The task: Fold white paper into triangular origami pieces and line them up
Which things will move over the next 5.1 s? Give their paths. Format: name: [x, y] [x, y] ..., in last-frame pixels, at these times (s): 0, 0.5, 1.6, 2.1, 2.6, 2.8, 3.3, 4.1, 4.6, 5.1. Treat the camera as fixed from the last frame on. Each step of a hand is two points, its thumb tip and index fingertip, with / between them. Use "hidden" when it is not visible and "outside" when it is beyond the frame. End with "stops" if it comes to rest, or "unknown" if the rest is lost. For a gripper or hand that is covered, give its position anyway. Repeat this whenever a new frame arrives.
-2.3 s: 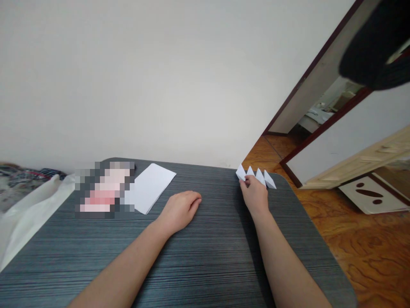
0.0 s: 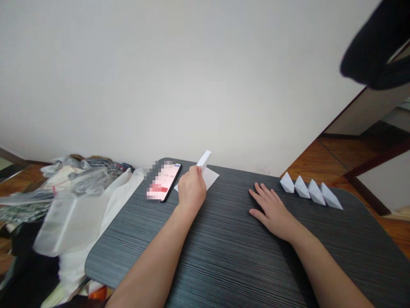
white paper sheet: [202, 163] [229, 182] [250, 200] [245, 206] [245, 203] [245, 203] [250, 199] [250, 199] [249, 201] [251, 212]
left hand: [200, 171]/[199, 171] [210, 175]/[214, 180] [236, 194]/[240, 189] [228, 187]/[236, 185] [236, 194]/[235, 185] [235, 195]/[236, 185] [239, 196]/[240, 196] [240, 197]/[240, 196] [241, 198]/[241, 200] [242, 205]/[241, 211]
right hand: [251, 210]/[249, 191] [254, 205]/[250, 190] [262, 201]/[257, 192] [263, 205]/[253, 201] [269, 196]/[259, 186] [257, 204]/[253, 194] [260, 200]/[259, 191] [260, 201]/[258, 190] [262, 199]/[259, 189] [254, 208]/[249, 205]

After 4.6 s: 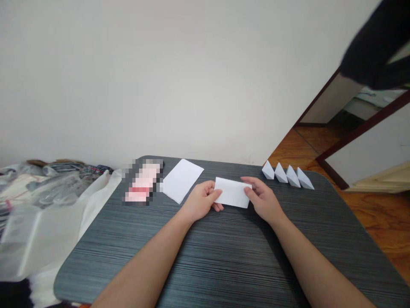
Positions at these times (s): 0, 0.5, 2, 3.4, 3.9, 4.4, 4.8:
white paper sheet: [232, 192] [234, 203] [240, 221] [236, 207] [234, 203] [232, 201] [232, 198]
left hand: [224, 191]/[225, 192] [225, 198]/[225, 203] [230, 206]/[228, 211] [226, 195]/[220, 210] [223, 192]/[219, 206] [223, 189]/[220, 201] [224, 192]/[220, 206]
right hand: [245, 189]/[241, 180] [237, 198]/[232, 196] [237, 198]/[237, 206] [242, 191]/[240, 196] [242, 191]/[240, 199] stops

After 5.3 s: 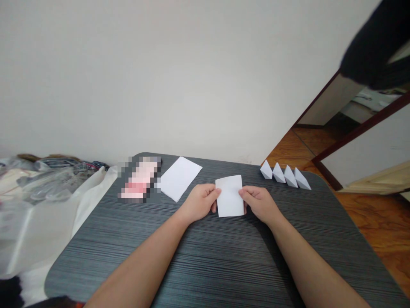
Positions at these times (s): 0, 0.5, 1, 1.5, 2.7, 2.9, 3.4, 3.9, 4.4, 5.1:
white paper sheet: [229, 196] [227, 193] [226, 192] [225, 190] [223, 187] [223, 186] [223, 188] [226, 193] [227, 197] [230, 204]
left hand: [221, 189]/[217, 204] [219, 186]/[215, 203] [217, 184]/[214, 201] [215, 183]/[213, 198] [213, 181]/[211, 196] [215, 182]/[214, 193] [219, 187]/[219, 196] [223, 192]/[220, 202] [225, 195]/[222, 205] [228, 200]/[222, 211]
right hand: [239, 192]/[240, 204] [238, 195]/[241, 207] [236, 196]/[239, 209] [235, 199]/[235, 208] [233, 201]/[233, 209] [233, 200]/[232, 209] [232, 200]/[233, 211] [235, 198]/[234, 212] [238, 193]/[238, 207] [243, 188]/[242, 198]

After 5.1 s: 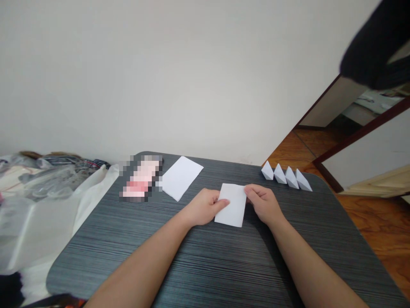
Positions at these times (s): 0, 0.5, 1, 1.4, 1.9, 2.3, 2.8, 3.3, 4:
white paper sheet: [231, 204] [231, 205] [227, 194] [224, 189] [222, 186] [228, 194] stops
left hand: [229, 201]/[223, 212] [229, 200]/[226, 212] [224, 191]/[219, 201] [221, 187]/[220, 196] [219, 185]/[218, 195] [223, 190]/[223, 197] [222, 189]/[227, 188] [217, 185]/[223, 187] [224, 189]/[223, 193]
right hand: [245, 189]/[244, 199] [246, 188]/[243, 198] [237, 196]/[240, 209] [234, 201]/[233, 209] [235, 201]/[233, 209] [237, 198]/[239, 209] [239, 195]/[232, 194] [243, 197]/[233, 192] [242, 196]/[233, 194]

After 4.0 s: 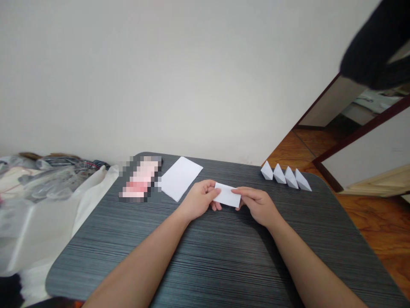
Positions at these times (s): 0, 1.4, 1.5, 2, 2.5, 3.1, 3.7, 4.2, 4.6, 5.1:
left hand: [222, 189]/[222, 193] [221, 186]/[221, 187] [221, 186]/[221, 187] [221, 187]/[222, 187] [226, 195]/[225, 193] [228, 199]/[228, 198] [229, 200]/[228, 199] [229, 200]/[228, 199] [229, 200]/[228, 200] [228, 198]/[228, 194]
right hand: [241, 196]/[232, 194] [234, 197]/[237, 203] [235, 197]/[237, 203] [235, 198]/[238, 204] [235, 198]/[237, 205] [237, 195]/[239, 202] [239, 193]/[241, 201] [240, 191]/[240, 200] [240, 191]/[239, 198] [239, 193]/[240, 202]

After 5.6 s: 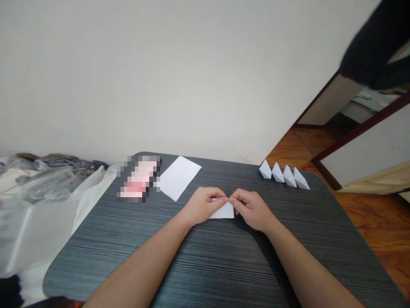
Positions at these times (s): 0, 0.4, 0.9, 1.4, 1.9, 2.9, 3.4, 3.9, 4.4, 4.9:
white paper sheet: [222, 209] [222, 209] [223, 209] [224, 206] [225, 202] [223, 204] [222, 206] [224, 209] [223, 204] [224, 201]
left hand: [226, 198]/[228, 203] [225, 199]/[227, 205] [224, 198]/[226, 204] [222, 195]/[223, 202] [219, 192]/[220, 198] [221, 193]/[222, 199] [223, 195]/[224, 203] [224, 198]/[227, 204] [222, 193]/[223, 198] [220, 188]/[220, 196]
right hand: [231, 200]/[232, 208] [231, 201]/[232, 208] [232, 199]/[233, 207] [235, 197]/[236, 204] [237, 193]/[239, 201] [235, 194]/[236, 202] [233, 198]/[233, 203] [231, 199]/[233, 205] [235, 194]/[237, 203] [237, 193]/[239, 202]

